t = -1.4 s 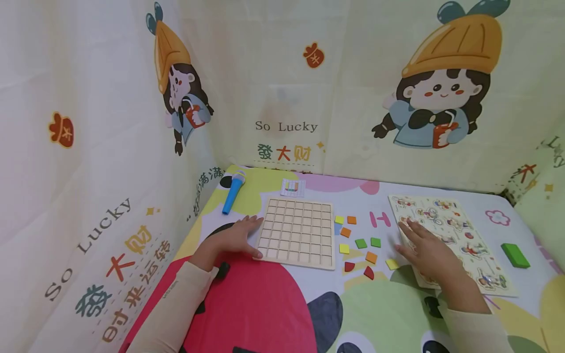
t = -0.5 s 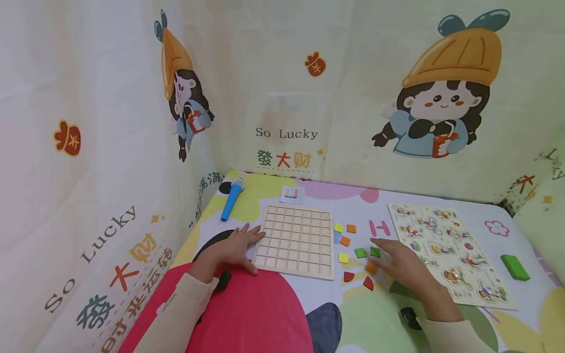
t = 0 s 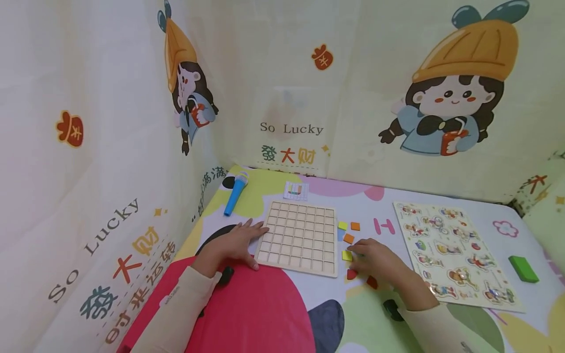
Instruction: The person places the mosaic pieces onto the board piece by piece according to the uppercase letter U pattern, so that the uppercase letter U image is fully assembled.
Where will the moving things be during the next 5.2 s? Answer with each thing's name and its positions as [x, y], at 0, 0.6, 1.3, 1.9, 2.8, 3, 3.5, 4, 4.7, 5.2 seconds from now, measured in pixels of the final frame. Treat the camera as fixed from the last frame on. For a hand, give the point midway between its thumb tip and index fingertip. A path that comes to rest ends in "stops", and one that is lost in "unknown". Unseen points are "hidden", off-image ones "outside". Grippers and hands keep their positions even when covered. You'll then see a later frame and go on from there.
yellow square mosaic tile: [347, 256] [346, 256] [329, 235] [307, 226] [291, 215] [289, 214] [284, 213] stops
right hand: [351, 262] [347, 262] [329, 241] [306, 230] [288, 218] [287, 217] [282, 216] [281, 215] [286, 216] [311, 216]

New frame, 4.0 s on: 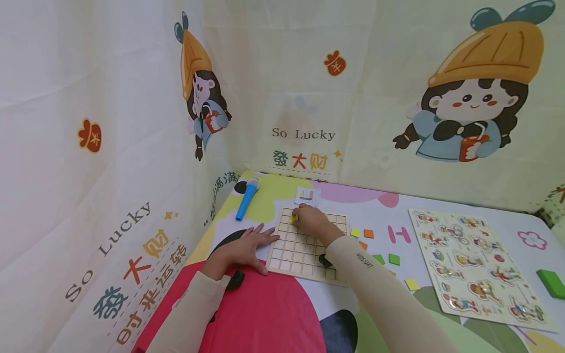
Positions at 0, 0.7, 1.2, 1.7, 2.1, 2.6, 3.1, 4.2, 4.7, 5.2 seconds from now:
yellow square mosaic tile: [356, 232] [356, 232] hidden hidden hidden [356, 232] [356, 232] [343, 230] [330, 229] [315, 229]
right hand: [292, 221] [297, 222] [322, 223] [345, 224] [352, 229] [356, 236] [356, 235] [343, 233] [329, 233] [314, 231]

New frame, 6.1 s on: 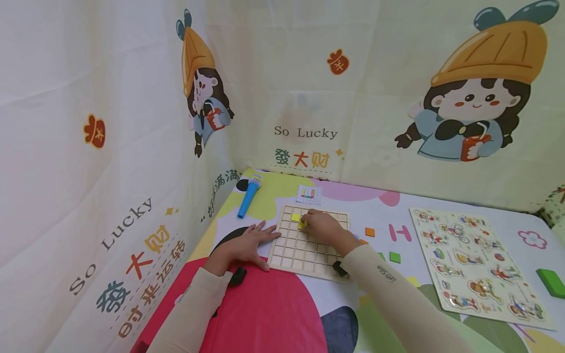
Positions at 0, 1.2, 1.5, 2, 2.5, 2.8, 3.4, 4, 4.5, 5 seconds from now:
right hand: [301, 228] [291, 227] [292, 226] [292, 227] [294, 229] [298, 231] [318, 233] [344, 238] [361, 246] [380, 258]

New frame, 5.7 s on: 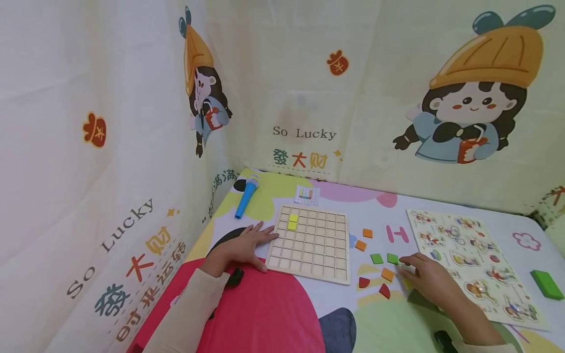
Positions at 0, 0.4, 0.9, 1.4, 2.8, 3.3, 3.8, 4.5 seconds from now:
yellow square mosaic tile: [410, 283] [410, 283] [410, 283] [410, 283] [364, 260] [342, 254] [323, 245] [304, 236]
right hand: [401, 271] [409, 280] [410, 286] [407, 289] [359, 266] [336, 259] [319, 251] [298, 242]

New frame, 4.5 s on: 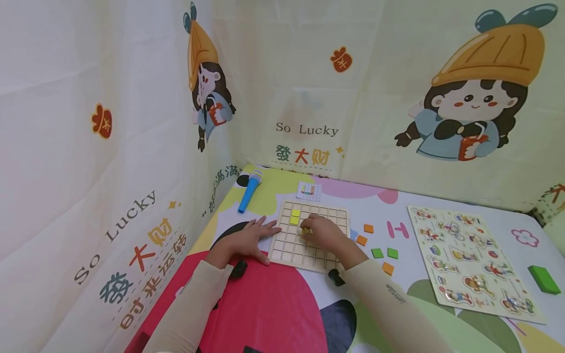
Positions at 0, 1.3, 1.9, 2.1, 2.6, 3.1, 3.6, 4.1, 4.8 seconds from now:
yellow square mosaic tile: [306, 230] [292, 227] stops
right hand: [300, 236] [287, 230] [287, 230] [287, 230] [287, 230] [288, 232] [294, 233] [318, 238] [356, 257]

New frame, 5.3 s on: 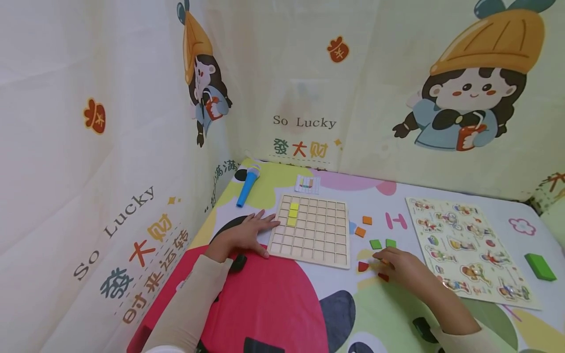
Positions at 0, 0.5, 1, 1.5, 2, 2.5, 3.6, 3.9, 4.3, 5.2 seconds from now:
red quarter-circle mosaic tile: [363, 267] [363, 267] [363, 267] [363, 267] [361, 269] [360, 271] [347, 259] [332, 249] [318, 241] [297, 231]
right hand: [378, 267] [387, 275] [385, 274] [369, 272] [362, 272] [361, 274] [344, 266] [329, 255] [315, 248] [293, 236]

